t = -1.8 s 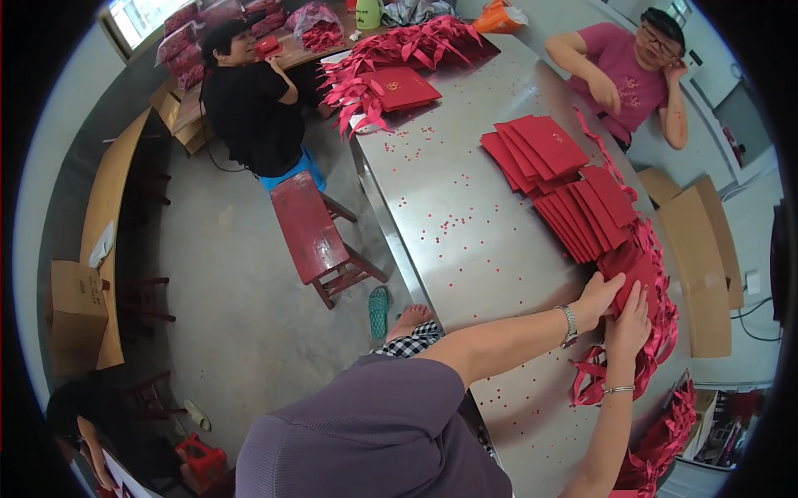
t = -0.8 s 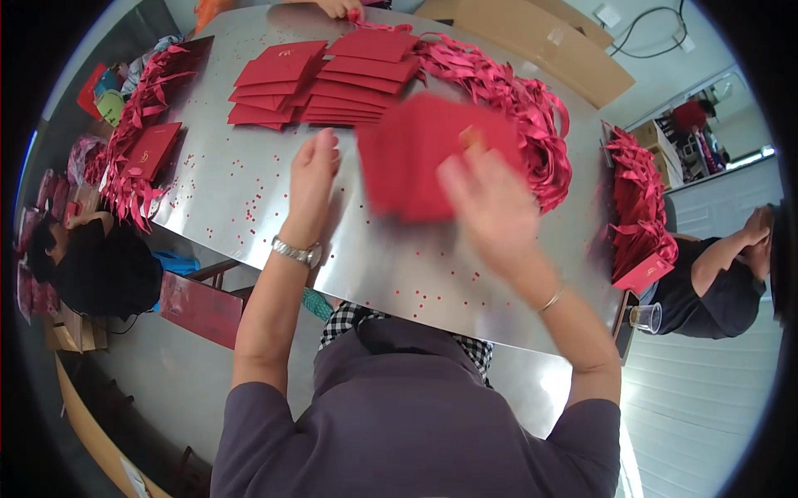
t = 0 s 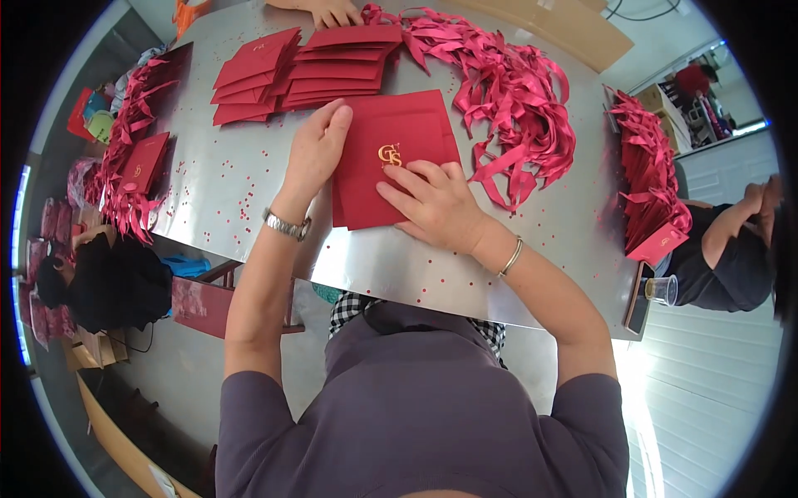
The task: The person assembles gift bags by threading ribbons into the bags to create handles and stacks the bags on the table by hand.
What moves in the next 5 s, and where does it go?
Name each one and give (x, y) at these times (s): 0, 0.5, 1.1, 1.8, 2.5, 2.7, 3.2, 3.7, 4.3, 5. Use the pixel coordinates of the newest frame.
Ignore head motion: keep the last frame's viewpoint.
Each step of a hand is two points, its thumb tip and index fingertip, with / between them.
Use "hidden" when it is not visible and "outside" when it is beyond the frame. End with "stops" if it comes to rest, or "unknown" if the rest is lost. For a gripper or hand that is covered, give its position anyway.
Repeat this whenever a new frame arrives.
red gift bag with gold logo: (397, 159) (420, 237) (426, 229) (426, 241) (425, 243) (424, 244) (423, 246) (423, 247) (425, 248) (423, 271)
pink satin ribbon: hidden (488, 179) (498, 171) (500, 186) (495, 184) (493, 185) (490, 185) (491, 185) (491, 187) (479, 221)
left hand: (348, 109)/(343, 104) (381, 202)/(371, 164) (418, 213)/(421, 189) (430, 207)/(438, 197) (426, 206)/(432, 194) (428, 205)/(431, 195) (428, 204)/(434, 193) (426, 203)/(431, 194) (429, 200)/(440, 188) (441, 218)/(444, 219)
right hand: (406, 226)/(387, 191) (448, 270)/(444, 238) (488, 196)/(491, 190) (452, 211)/(458, 208) (453, 212)/(458, 208) (454, 214)/(457, 210) (449, 208)/(450, 205) (449, 207)/(452, 208) (446, 211)/(451, 190) (442, 237)/(459, 218)

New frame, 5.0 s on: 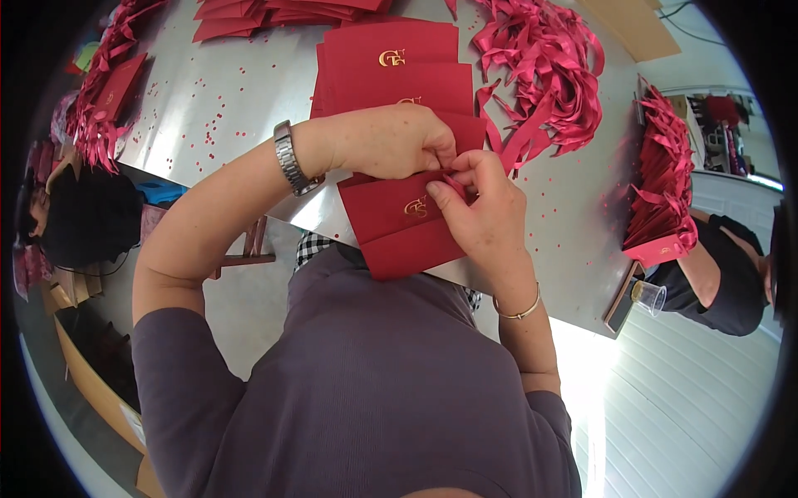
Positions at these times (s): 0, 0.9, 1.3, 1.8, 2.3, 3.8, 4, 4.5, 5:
red gift bag with gold logo: (405, 222) (426, 221) (426, 227) (418, 235) (416, 235) (411, 224) (412, 221) stops
pink satin ribbon: (480, 177) (455, 174) (469, 195) (448, 184) (447, 178) (427, 178) (436, 188) (392, 147) (401, 139)
left hand: (436, 165)/(439, 166) (377, 187)/(385, 173) (375, 188)/(378, 176) (381, 200)/(387, 183) (380, 197)/(387, 185) (365, 192)/(366, 190) (359, 181)/(362, 180) (328, 87)/(329, 81) (336, 105)/(354, 87)
right hand: (433, 186)/(457, 168) (477, 222)/(494, 174) (546, 340)/(560, 290) (424, 232)/(424, 228) (407, 211)/(414, 215) (399, 239)/(413, 238) (423, 271)/(455, 237) (417, 269)/(454, 211) (428, 262)/(450, 213)

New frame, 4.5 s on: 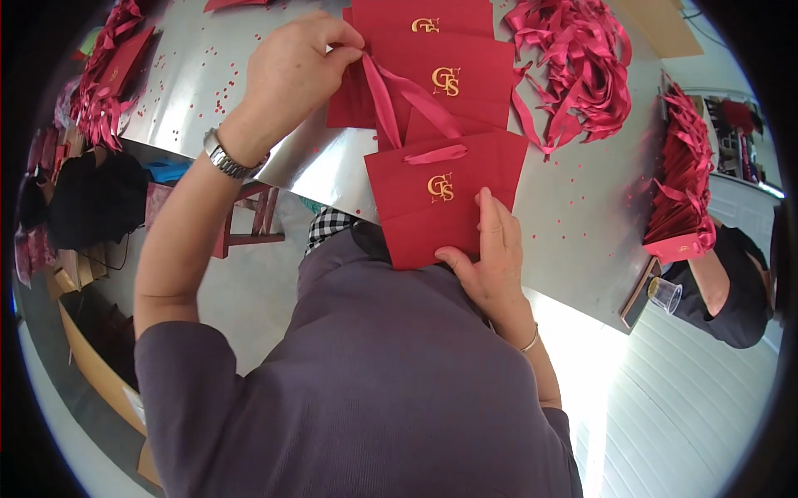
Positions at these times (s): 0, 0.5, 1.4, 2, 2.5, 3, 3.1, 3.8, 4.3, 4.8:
red gift bag with gold logo: (439, 199) (443, 192) (523, 207) (429, 186) (448, 182) (444, 187) (443, 189) (444, 198) (443, 196) (447, 202)
pink satin ribbon: (418, 118) (432, 108) (503, 71) (440, 101) (469, 91) (452, 79) (453, 79) (461, 87) (482, 86) (487, 93)
pink satin ribbon: hidden hidden (573, 143) (540, 145) (547, 135) stops
left hand: (351, 53)/(351, 48) (362, 69)/(382, 50) (435, 110)/(464, 100) (418, 143)/(421, 114) (448, 149)/(449, 121) (437, 150)/(435, 121) (440, 152)/(438, 131) (448, 157)/(454, 142) (459, 150)/(472, 147) (463, 158)/(469, 145)
right hand: (440, 250)/(483, 189) (453, 242)/(480, 191) (606, 136)/(597, 127) (450, 201)/(458, 189) (479, 180)/(485, 172) (472, 171)/(476, 164) (473, 171)/(479, 164) (481, 167)/(482, 160) (498, 166)/(499, 159) (495, 171)/(495, 165)

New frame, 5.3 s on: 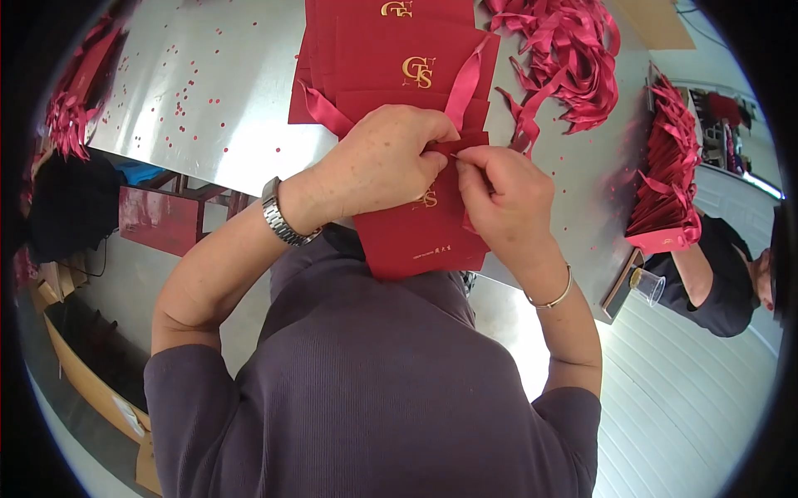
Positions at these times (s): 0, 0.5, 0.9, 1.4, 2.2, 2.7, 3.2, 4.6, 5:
red gift bag with gold logo: (420, 205) (416, 208) (408, 213) (413, 208) (422, 209) (415, 224) (413, 223) (406, 219) (398, 216)
pink satin ribbon: (464, 87) (461, 82) (456, 85) (452, 95) (456, 93) (465, 112) (467, 110) (463, 105) (451, 100)
pink satin ribbon: (524, 129) (522, 125) (517, 131) (448, 161) (492, 188) (414, 236) (407, 235) (396, 229) (387, 206)
left hand: (435, 158)/(446, 141) (435, 153)/(450, 145) (431, 157)/(436, 156) (334, 85)/(342, 72) (359, 179)/(356, 161) (370, 190)/(375, 177) (368, 190)/(375, 177) (357, 182)/(372, 164) (358, 181)/(372, 162)
right hand: (464, 165)/(466, 161) (459, 166)/(469, 145) (445, 190)/(460, 153) (451, 193)/(461, 143) (590, 326)/(603, 294) (408, 221)/(411, 193) (397, 204)/(403, 202) (387, 194)/(394, 195) (389, 180)/(394, 180)

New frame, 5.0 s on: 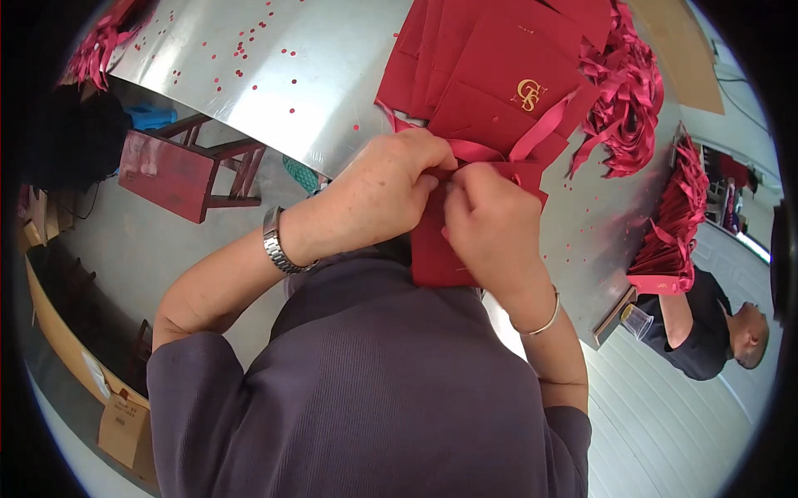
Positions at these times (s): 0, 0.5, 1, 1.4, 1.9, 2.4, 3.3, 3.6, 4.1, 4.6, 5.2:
red gift bag with gold logo: (461, 224) (467, 225) (470, 234) (479, 222) (481, 217) (476, 213) (503, 237) (558, 232) (667, 249) (667, 117) (674, 115)
red gift bag with gold logo: hidden hidden hidden hidden hidden hidden hidden (437, 232) (461, 207) (456, 214) (462, 216)
pink satin ribbon: (539, 131) (551, 135) (548, 143) (545, 128) (538, 123) (531, 119) (569, 149) (603, 169) (692, 234) (687, 101) hidden
pink satin ribbon: (451, 212) (464, 193) (493, 194) (468, 224) (461, 172) (481, 184) (513, 207) (574, 197) (682, 244) (685, 108) (682, 108)
left hand: (428, 181)/(448, 165) (436, 170)/(456, 160) (445, 187)/(459, 185) (437, 170)/(441, 162) (408, 53)/(412, 39) (451, 122)/(463, 120) (428, 223)/(434, 205) (429, 202)/(454, 176) (431, 198)/(450, 176) (426, 210)/(444, 191) (433, 214)/(448, 193)
right hand: (459, 188)/(464, 188) (447, 194)/(471, 182) (440, 206)/(470, 201) (465, 259)/(481, 230) (455, 258)/(525, 201) (454, 257)/(509, 201) (531, 235)/(551, 208) (585, 251)/(593, 241) (683, 281)/(686, 276) (689, 144)/(689, 140) (655, 102)/(658, 106)

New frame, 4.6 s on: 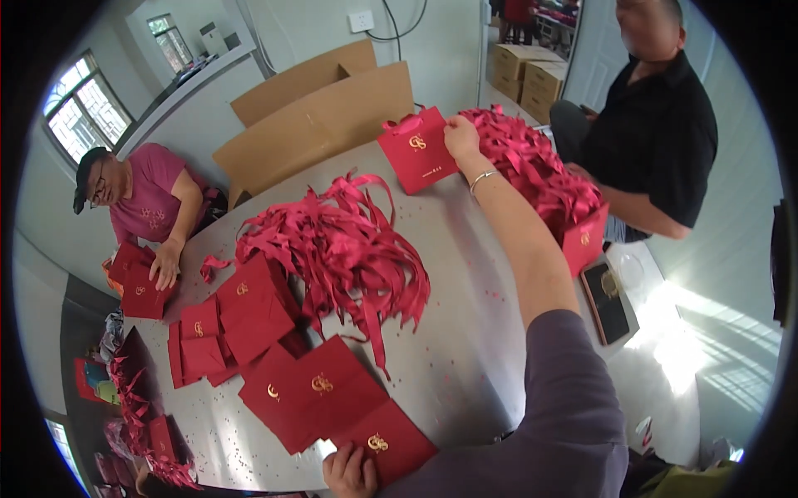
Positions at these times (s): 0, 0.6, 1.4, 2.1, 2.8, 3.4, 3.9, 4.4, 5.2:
red gift bag with gold logo: (384, 446) (386, 445) (386, 442) (391, 451) (386, 455) (381, 460) (377, 464) (382, 454) (377, 457)
pink satin ribbon: (375, 342) (375, 342) (372, 340) (389, 375) (379, 382) (363, 389) (360, 396) (359, 429) (392, 428)
left hand: (367, 460)/(360, 448) (368, 461)/(360, 449) (369, 446)/(359, 437) (378, 436)/(366, 427) (374, 432)/(372, 419) (369, 439)/(370, 427) (366, 437)/(369, 429) (310, 425)/(311, 419) (341, 455)/(336, 456)
right hand: (446, 127)/(444, 124) (404, 164)/(411, 155) (405, 351)/(390, 347) (407, 417)/(406, 411) (394, 422)/(393, 420) (379, 428)/(378, 417) (384, 436)/(381, 419) (394, 433)/(383, 410) (505, 445)/(475, 423)

